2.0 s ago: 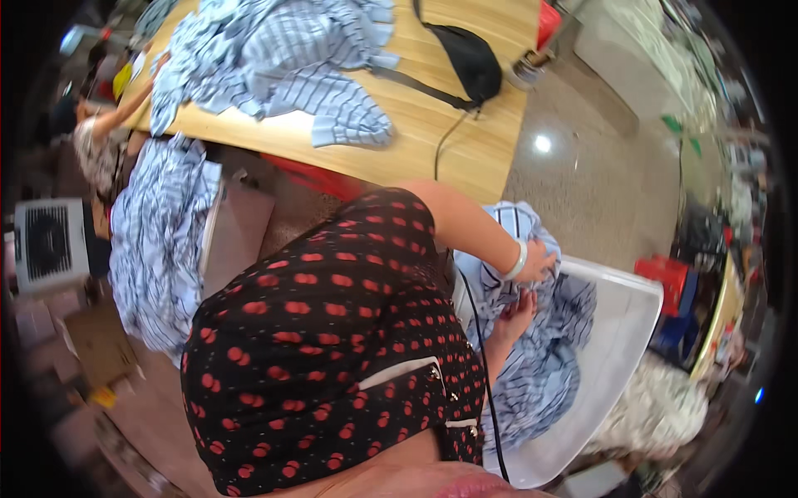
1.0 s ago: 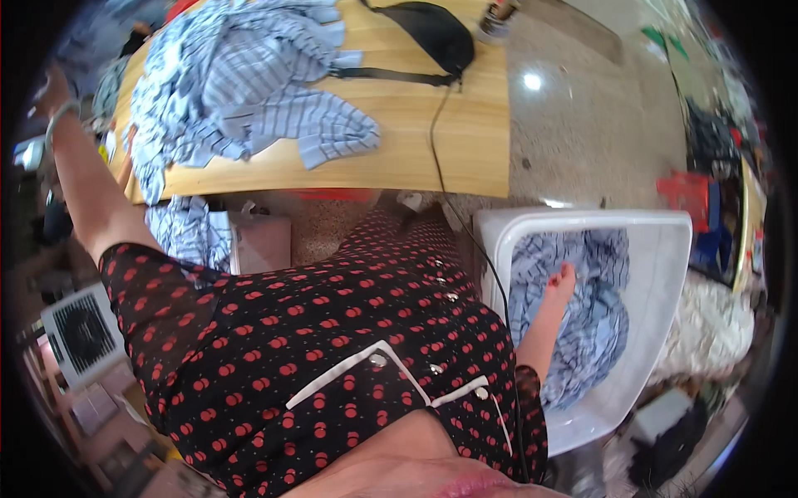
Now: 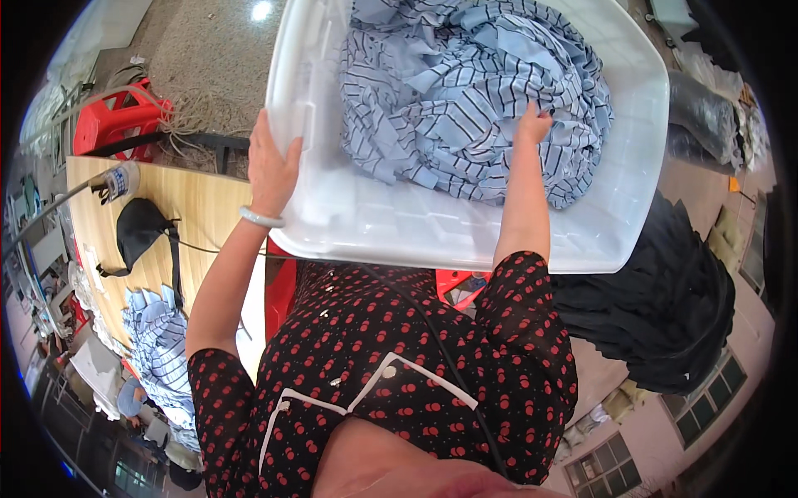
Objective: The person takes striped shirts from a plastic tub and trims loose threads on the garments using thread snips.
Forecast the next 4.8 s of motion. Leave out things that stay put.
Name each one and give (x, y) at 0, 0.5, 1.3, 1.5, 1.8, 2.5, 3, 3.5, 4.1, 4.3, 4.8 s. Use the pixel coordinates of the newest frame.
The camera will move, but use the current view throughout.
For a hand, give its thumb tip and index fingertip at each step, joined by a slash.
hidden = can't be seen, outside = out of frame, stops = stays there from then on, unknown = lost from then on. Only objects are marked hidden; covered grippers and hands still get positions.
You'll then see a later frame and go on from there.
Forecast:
blue striped shirt: (499, 100) (523, 93) (472, 91) (423, 102) (392, 92) (329, 96) (355, 97) (268, 160) (283, 146) (288, 140) (305, 130)
red-handled thread snips: hidden hidden (418, 156) (353, 207) (446, 186) (443, 118) (421, 131) (184, 317) (295, 196) (313, 173) (314, 159)
left hand: (298, 140)/(264, 111) (292, 140)/(258, 110) (346, 148)/(342, 125) (378, 126)/(400, 140) (330, 146)/(352, 140) (179, 305)/(219, 241) (260, 174)/(247, 147) (280, 228)/(275, 181) (173, 231)/(182, 227) (178, 233)/(184, 225) (235, 217)/(216, 208)
right hand: (528, 101)/(537, 113) (545, 97)/(551, 104) (393, 178)/(392, 168) (333, 227)/(338, 218) (423, 180)/(416, 176) (414, 110)/(421, 121) (368, 132)/(382, 137) (191, 350)/(201, 333) (280, 222)/(282, 189) (298, 191)/(300, 156) (295, 170)/(301, 167)

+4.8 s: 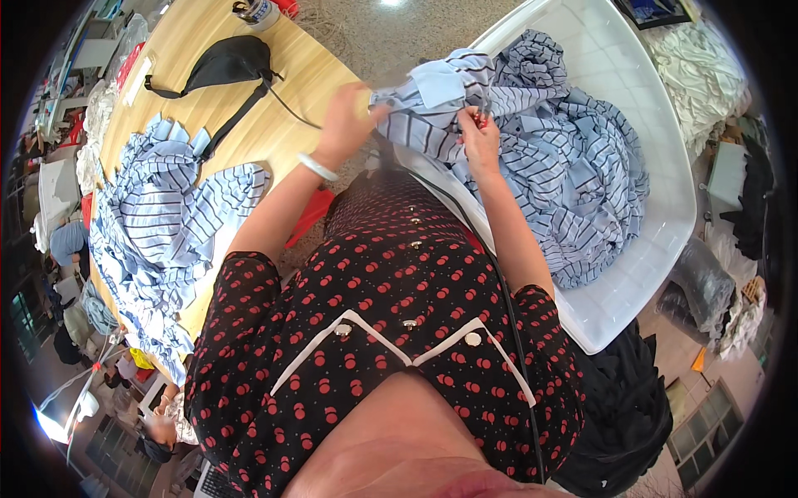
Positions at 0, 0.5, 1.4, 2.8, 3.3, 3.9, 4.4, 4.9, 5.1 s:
blue striped shirt: (439, 100) (444, 91) (427, 103) (428, 111) (426, 108) (421, 106) (425, 106) (423, 105) (417, 109)
red-handled thread snips: (481, 116) (522, 39) (442, 120) (443, 121) (443, 105) stops
left hand: (381, 105)/(365, 86) (387, 108)/(403, 101) (395, 104)/(407, 107) (404, 105)/(415, 113) (411, 106)/(418, 114) (390, 97)/(400, 103) (398, 97)/(408, 102) (400, 98)/(409, 103) (404, 99)/(411, 108)
right hand: (462, 112)/(462, 115) (487, 29)/(485, 31) (429, 132)/(436, 111) (431, 129)/(438, 116) (427, 118)/(431, 94) (427, 117)/(441, 95) (424, 122)/(434, 106) (427, 120)/(436, 106) (426, 120)/(431, 97)

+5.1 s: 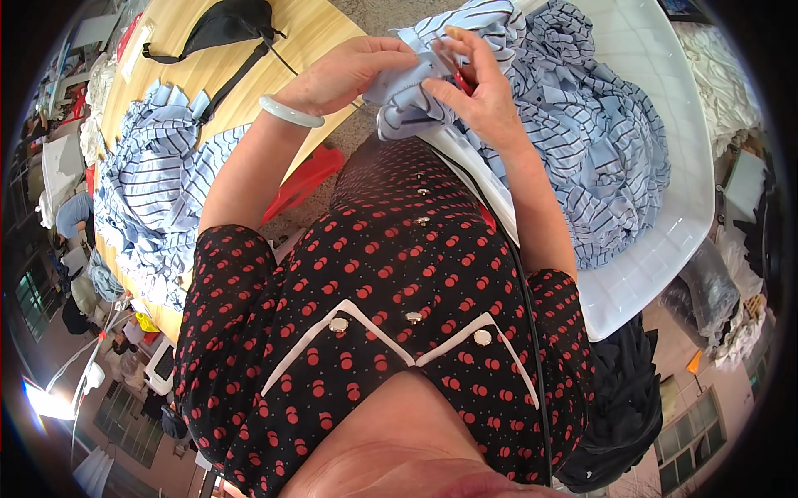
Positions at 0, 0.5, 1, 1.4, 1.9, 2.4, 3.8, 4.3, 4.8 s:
blue striped shirt: (426, 68) (425, 74) (424, 69) (426, 68) (427, 66) (427, 68) (424, 74) (391, 62) (399, 67)
red-handled thread snips: (456, 72) (478, 53) (437, 69) (434, 74) (436, 72) (437, 70) (468, 73) outside (408, 47)
left hand: (411, 57)/(421, 67) (381, 65)/(392, 74) (390, 49)/(404, 54) (384, 49)/(398, 54) (393, 55)/(404, 60) (393, 58)/(400, 69) (370, 54)/(383, 63) (281, 37)/(303, 42) (350, 36)/(363, 49)
right hand: (437, 81)/(445, 56) (454, 65)/(463, 35) (423, 82)/(436, 60) (419, 86)/(432, 66) (419, 85)/(435, 66) (423, 83)/(436, 68) (455, 83)/(467, 57) outside (392, 65)/(385, 46)

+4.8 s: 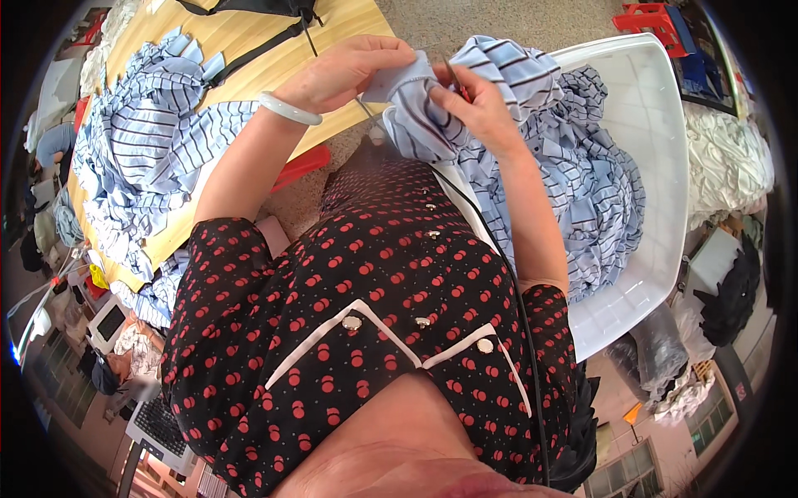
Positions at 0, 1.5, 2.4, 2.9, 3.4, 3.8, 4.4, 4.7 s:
red-handled thread snips: (454, 80) (465, 83) (464, 82) (467, 80) (476, 82) (503, 71) (462, 79) (460, 79)
left hand: (412, 53)/(418, 69) (415, 67)/(426, 76) (421, 68)/(432, 76) (424, 65)/(434, 73) (430, 68)/(438, 77) (419, 95)/(425, 90) (416, 67)/(424, 78) (420, 67)/(432, 76)
right hand: (435, 92)/(432, 71) (448, 97)/(461, 72) (450, 98)/(461, 76) (451, 94)/(465, 69) (451, 90)/(469, 59) (471, 82)/(481, 57) (452, 90)/(469, 66) (449, 91)/(460, 72)

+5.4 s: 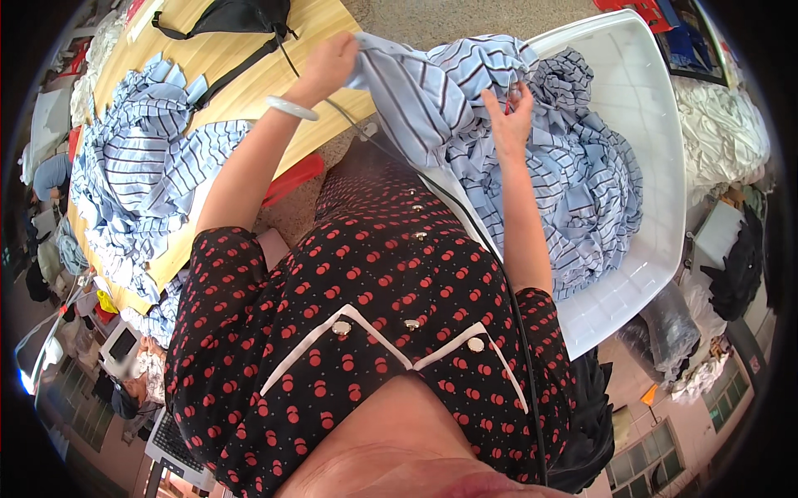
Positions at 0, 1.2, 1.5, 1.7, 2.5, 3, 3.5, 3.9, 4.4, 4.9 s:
blue striped shirt: (436, 90) (42, 202) hidden hidden hidden hidden hidden hidden hidden hidden
blue striped shirt: hidden hidden (550, 102) (550, 102) (585, 72) (585, 70) (672, 95) (709, 171) (700, 177) (555, 89)
red-handled thread snips: (512, 92) (567, 161) (547, 187) (541, 206) (584, 87) (568, 96) (689, 171) (759, 220) (735, 187) (641, 142)
left hand: (366, 46)/(360, 43) (45, 185)/(27, 198) (311, 60)/(297, 40) (445, 73)/(451, 45) (506, 82)/(499, 47) (515, 78)/(508, 46) (508, 68)/(500, 41) (511, 72)/(519, 42) (576, 173)/(573, 130) (526, 10)/(548, 30)
right hand: (488, 94)/(515, 86) (572, 133)/(573, 129) (556, 177)/(553, 178) (549, 201)/(546, 203) (582, 86)/(585, 86) (564, 92)/(567, 95) (700, 154)/(700, 158) unknown

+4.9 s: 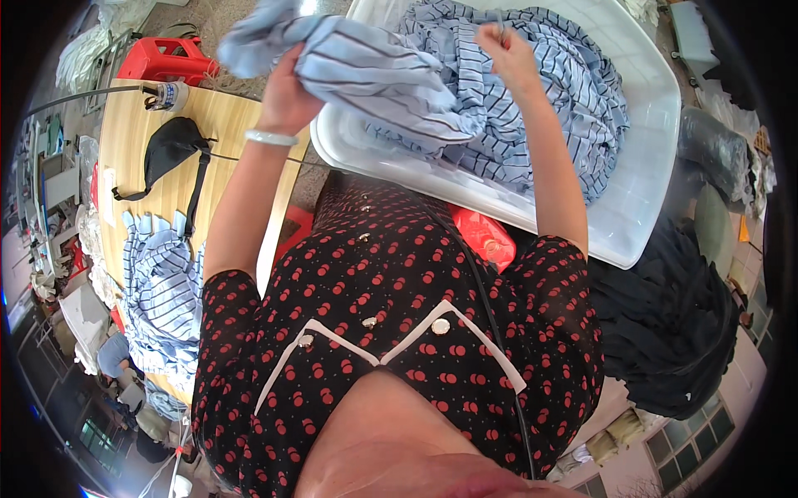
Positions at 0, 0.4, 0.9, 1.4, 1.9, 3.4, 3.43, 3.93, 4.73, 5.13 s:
blue striped shirt: (368, 77) (351, 87) (332, 71) (347, 59) (373, 84) (316, 96) (310, 97) (322, 85) (306, 143) (313, 143)
red-handled thread snips: (501, 35) (494, 46) (485, 59) (476, 71) (479, 75) (479, 12) (476, 11) (629, 9) (325, 105) (326, 111)
left hand: (299, 43)/(332, 34) (238, 72)/(267, 54) (196, 46)/(226, 21) (207, 37)/(230, 20) (327, 90)/(306, 87) (367, 107)/(362, 106) (375, 103)/(367, 104) (327, 119)/(351, 94) (275, 129)/(295, 112) (281, 132)/(300, 115)
right hand: (478, 38)/(480, 37) (407, 83)/(400, 66) (384, 80)/(394, 50) (461, 73)/(461, 70) (456, 79)/(458, 75) (451, 10)/(443, 10) (448, 12)/(439, 11) outside (327, 122)/(324, 92) (325, 129)/(322, 104)

